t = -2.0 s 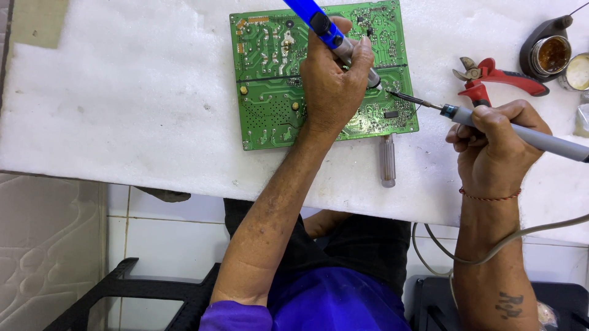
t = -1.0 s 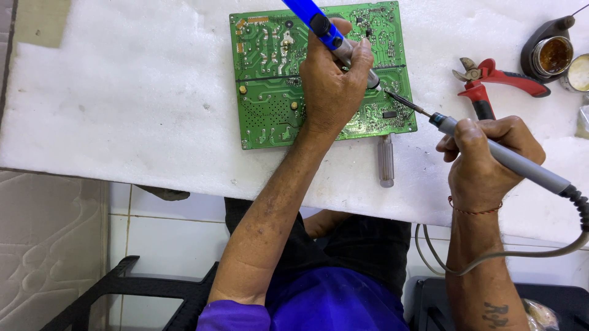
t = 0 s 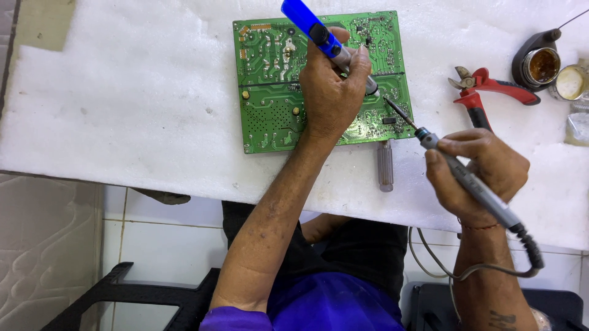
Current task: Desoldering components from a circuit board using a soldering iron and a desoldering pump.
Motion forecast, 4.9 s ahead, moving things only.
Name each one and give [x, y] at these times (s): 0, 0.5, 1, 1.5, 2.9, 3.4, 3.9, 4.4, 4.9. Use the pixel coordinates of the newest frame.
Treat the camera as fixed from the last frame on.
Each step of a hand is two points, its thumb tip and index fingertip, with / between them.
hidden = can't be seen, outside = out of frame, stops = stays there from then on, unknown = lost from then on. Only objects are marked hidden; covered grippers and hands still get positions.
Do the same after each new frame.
grey soldering iron: [455, 166] [436, 180] [437, 181] [451, 166] [449, 161] [442, 162] [418, 172] [437, 162] [426, 153]
left hand: [362, 51]/[349, 39] [365, 51]/[349, 39] [364, 51]/[349, 39] [363, 51]/[349, 39] [350, 43]/[339, 35] stops
right hand: [432, 149]/[443, 149] [412, 162]/[416, 158] [415, 163]/[419, 159] [419, 159]/[430, 152] [427, 140]/[437, 140] [419, 142]/[431, 143] [406, 152]/[417, 157] [420, 139]/[427, 143] [406, 125]/[420, 141]

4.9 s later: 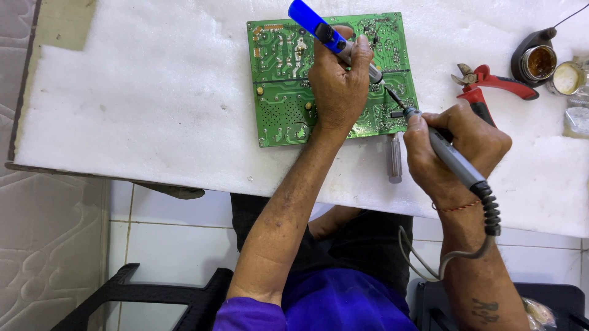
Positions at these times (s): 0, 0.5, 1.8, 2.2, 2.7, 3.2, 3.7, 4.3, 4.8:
grey soldering iron: [436, 142] [421, 158] [446, 151] [449, 157] [444, 153] [450, 155] [441, 155] [454, 152] [447, 151]
right hand: [417, 115]/[430, 130] [407, 134]/[417, 144] [430, 131]/[440, 135] [439, 139]/[449, 143] [430, 133]/[438, 138] [438, 133]/[450, 139] [425, 132]/[434, 140] [440, 133]/[449, 137] [432, 131]/[441, 136]

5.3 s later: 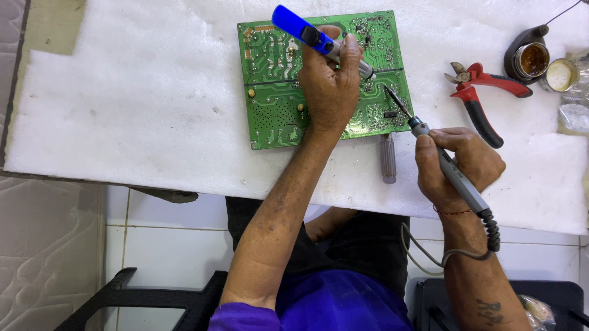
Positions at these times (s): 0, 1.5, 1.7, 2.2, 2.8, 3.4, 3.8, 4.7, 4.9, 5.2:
grey soldering iron: [439, 154] [436, 155] [440, 154] [439, 154] [461, 145] [462, 141] [464, 135] [481, 137] [478, 137] [468, 142]
right hand: [426, 136]/[435, 139] [420, 138]/[430, 141] [427, 136]/[438, 141] [428, 137]/[440, 140] [449, 129]/[452, 135] [456, 129]/[459, 139] [459, 125]/[460, 138] [469, 123]/[477, 132] [464, 122]/[474, 131] [461, 127]/[469, 138]

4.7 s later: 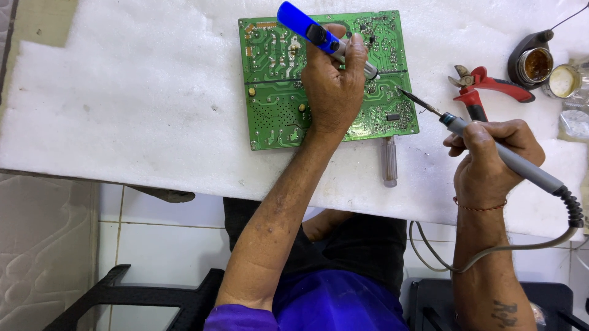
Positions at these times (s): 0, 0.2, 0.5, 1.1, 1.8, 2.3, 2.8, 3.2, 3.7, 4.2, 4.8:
grey soldering iron: [485, 143] [482, 143] [472, 148] [472, 156] [476, 148] [512, 123] [495, 125] [495, 124] [505, 125] [492, 129] [507, 128]
right hand: [473, 129]/[481, 138] [468, 128]/[477, 137] [465, 133]/[473, 144] [462, 138]/[468, 144] [465, 133]/[475, 137] [500, 106]/[508, 118] [474, 110]/[482, 119] [474, 110]/[484, 115] [490, 105]/[504, 115] [473, 115]/[486, 119] [500, 111]/[506, 123]

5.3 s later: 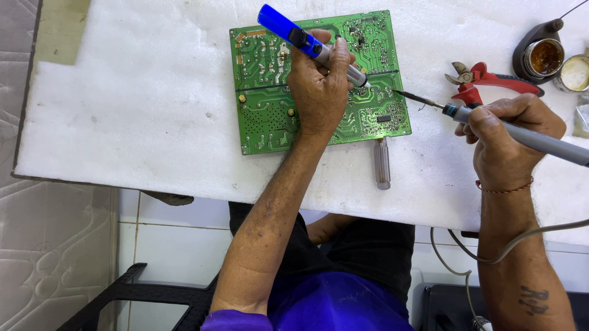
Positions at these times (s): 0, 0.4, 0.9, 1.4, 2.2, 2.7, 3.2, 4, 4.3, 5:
blue and silver desoldering pump: [312, 47] [312, 46] [310, 47] [311, 48] [291, 73] hidden hidden [313, 15] [299, 42] [299, 54]
grey soldering iron: [497, 128] [492, 127] [484, 140] [483, 137] [519, 136] [515, 137] [517, 149] [518, 101] [513, 101] [464, 118]
left hand: [342, 44]/[329, 38] [341, 43]/[330, 38] [341, 43]/[328, 38] [340, 43]/[329, 37] [318, 66]/[322, 60] unknown
right hand: [474, 108]/[485, 117] [469, 107]/[480, 116] [468, 119]/[483, 126] [459, 116]/[474, 123] [521, 126]/[519, 138] [517, 123]/[514, 138] [520, 130]/[519, 143] [501, 80]/[500, 94] [495, 79]/[496, 94] [439, 108]/[443, 106]

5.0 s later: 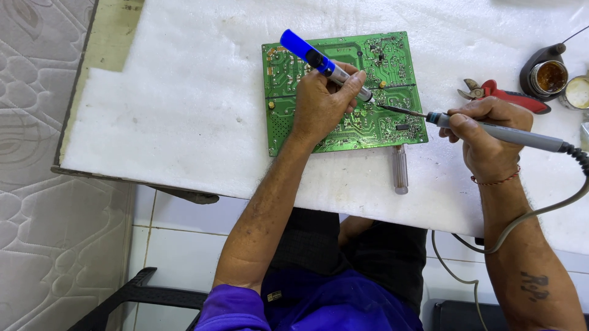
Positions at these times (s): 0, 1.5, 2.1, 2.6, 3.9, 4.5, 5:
blue and silver desoldering pump: [327, 67] [327, 69] [330, 50] [349, 50] [343, 48] [336, 52] [348, 59]
grey soldering iron: [476, 128] [494, 141] [514, 119] [490, 125] [475, 126] stops
left hand: [362, 77]/[359, 78] [364, 78]/[361, 80] [370, 57]/[368, 57] [386, 61]/[381, 60] [379, 56]/[377, 56] [373, 54]/[372, 56] [377, 65]/[376, 67]
right hand: [452, 119]/[456, 117] [477, 124]/[483, 126] [491, 98]/[494, 102] [476, 111]/[477, 110] [452, 110]/[460, 112] [451, 111]/[459, 114] [449, 109]/[458, 109]

